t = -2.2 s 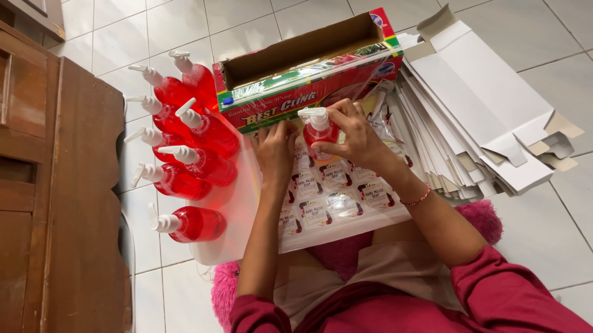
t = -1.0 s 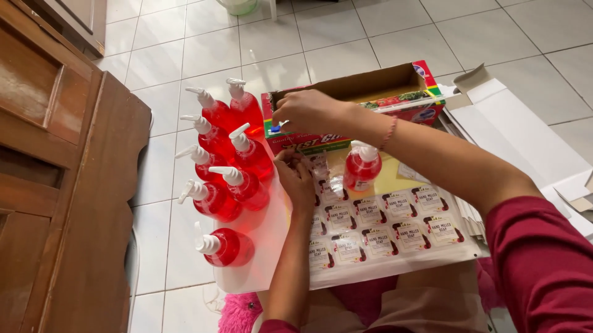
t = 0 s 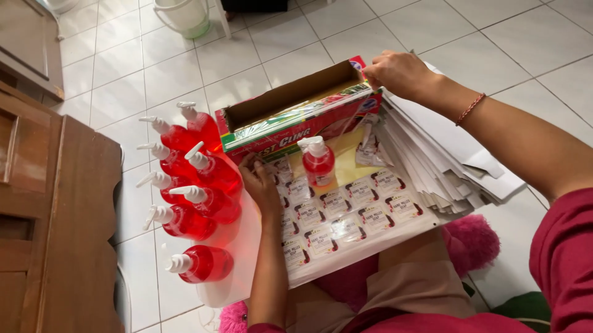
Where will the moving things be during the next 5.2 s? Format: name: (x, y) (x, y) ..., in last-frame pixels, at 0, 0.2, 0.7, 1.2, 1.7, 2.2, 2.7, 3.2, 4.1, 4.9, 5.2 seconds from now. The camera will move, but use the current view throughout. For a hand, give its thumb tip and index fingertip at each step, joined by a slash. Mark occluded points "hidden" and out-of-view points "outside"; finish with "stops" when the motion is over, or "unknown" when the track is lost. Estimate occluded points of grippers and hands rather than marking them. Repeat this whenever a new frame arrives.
piece of clear cling film: (301, 132) (304, 132) (310, 129) (316, 137) (315, 149) (327, 162) (325, 171) (323, 172) (312, 169) stops
blue slide cutter: (352, 96) (382, 85) (390, 92) stops
left hand: (256, 164)/(252, 155) (253, 162)/(255, 156) (244, 146)/(247, 147) (243, 159)/(246, 159) (247, 180)/(251, 178) (313, 197)/(294, 201) (325, 179)/(309, 191) (315, 190)/(304, 190) (282, 201)/(279, 206) (298, 200)/(293, 207) (297, 205)/(294, 210)
right hand: (384, 77)/(378, 87) (378, 94)/(388, 91) (358, 96)/(360, 106) (369, 110)/(373, 113) (381, 119)/(383, 120) (372, 174)/(374, 173) (336, 207)/(336, 205) (320, 197)/(320, 193) (337, 188)/(319, 176) (334, 156)/(325, 155) (316, 133)/(298, 129)

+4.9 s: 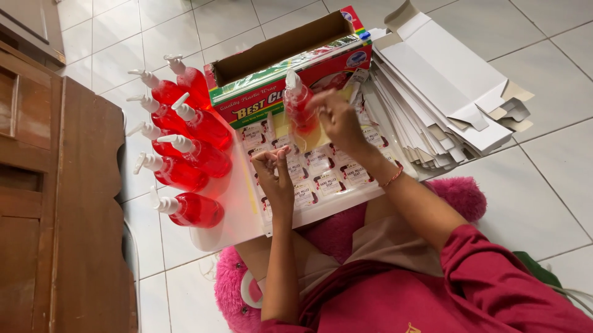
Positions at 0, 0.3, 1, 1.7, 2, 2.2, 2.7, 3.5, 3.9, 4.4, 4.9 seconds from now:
labeled red soap pump bottle: (300, 106) (304, 105) (316, 114) (313, 115) (311, 113) (309, 110) (308, 108) (312, 109) (311, 108) (312, 111) (306, 106)
piece of clear cling film: (293, 122) (295, 122) (316, 124) (313, 126) (311, 124) (309, 120) (308, 117) (313, 117) (310, 117) (316, 117) (310, 110)
left hand: (280, 152)/(276, 159) (278, 155)/(276, 161) (343, 132)/(339, 143) (352, 129)/(345, 116) (350, 133)/(339, 122) (331, 143)/(319, 132) (315, 149)/(297, 138) (374, 112)/(345, 95) (383, 119)/(353, 101) (382, 132)/(358, 112) (333, 121)/(296, 89)
right hand: (320, 110)/(309, 108) (299, 84)/(279, 78) (290, 97)/(302, 84) (289, 99)/(302, 86) (286, 94)/(300, 83) (284, 92)/(297, 81) (282, 89)/(296, 76) (296, 78)/(304, 69) (285, 93)/(303, 75) (330, 106)/(329, 101) (320, 103)/(320, 100)

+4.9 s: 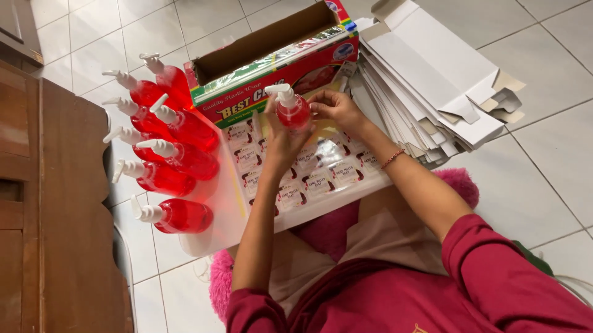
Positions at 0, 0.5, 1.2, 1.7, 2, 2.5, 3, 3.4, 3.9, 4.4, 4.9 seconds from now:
left hand: (320, 126)/(280, 94) (311, 135)/(286, 105) (286, 141)/(277, 129) (286, 139)/(281, 135) (285, 136)/(281, 135) (284, 135)/(284, 133) (284, 140)/(286, 137) (286, 140)/(288, 138) (285, 143)/(285, 141) (282, 132)/(279, 135) (284, 141)/(282, 144)
right hand: (307, 106)/(307, 103) (302, 105)/(301, 98) (305, 107)/(302, 100) (303, 104)/(301, 94) (306, 108)/(305, 104) (302, 128)/(286, 83) (288, 135)/(289, 93) (285, 132)/(289, 92) (285, 143)/(292, 89) (291, 141)/(292, 90) (292, 138)/(291, 89)

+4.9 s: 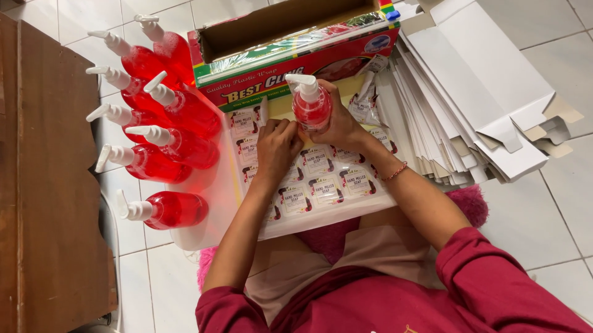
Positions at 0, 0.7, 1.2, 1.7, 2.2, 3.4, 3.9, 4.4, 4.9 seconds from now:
labeled red soap pump bottle: (311, 105) (314, 103) (285, 102) (285, 101) (289, 102) (281, 105) (279, 106) (277, 104) (285, 99)
piece of clear cling film: (312, 112) (314, 109) (287, 105) (288, 106) (291, 106) (283, 109) (282, 110) (279, 108) (287, 104)
left hand: (295, 135)/(292, 138) (318, 120)/(301, 92) (306, 120)/(279, 91) (281, 115)/(272, 88) (311, 126)/(285, 93) (298, 122)/(271, 92) (289, 121)/(274, 95) (281, 122)/(266, 93) (279, 115)/(272, 86)
right hand: (305, 135)/(313, 80) (300, 140)/(318, 76) (303, 139)/(311, 72) (312, 109)/(310, 99) (313, 110)/(315, 107) (302, 124)/(310, 99) (310, 118)/(310, 103) (299, 138)/(303, 103) (311, 115)/(302, 84)

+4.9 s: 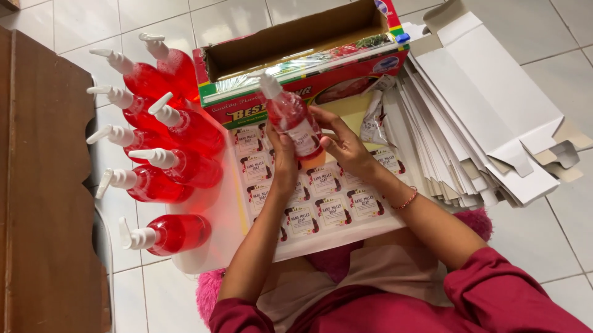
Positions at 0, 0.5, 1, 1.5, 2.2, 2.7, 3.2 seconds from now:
labeled red soap pump bottle: (294, 121) (294, 124) (297, 124) (291, 120) (302, 127) (304, 131) (303, 132)
piece of clear cling film: (296, 126) (296, 128) (298, 128) (293, 125) (303, 130) (306, 135) (304, 137)
left hand: (288, 138)/(280, 107) (284, 138)/(277, 113) (295, 135)/(279, 111) (306, 135)/(278, 108) (314, 145)/(282, 112) (303, 146)/(289, 111) (302, 145)/(285, 114)
right hand: (321, 137)/(310, 105) (317, 138)/(318, 133) (315, 146)/(317, 144) (312, 152)/(317, 151) (315, 145)/(305, 119) (313, 153)/(305, 120) (317, 151)/(308, 116)

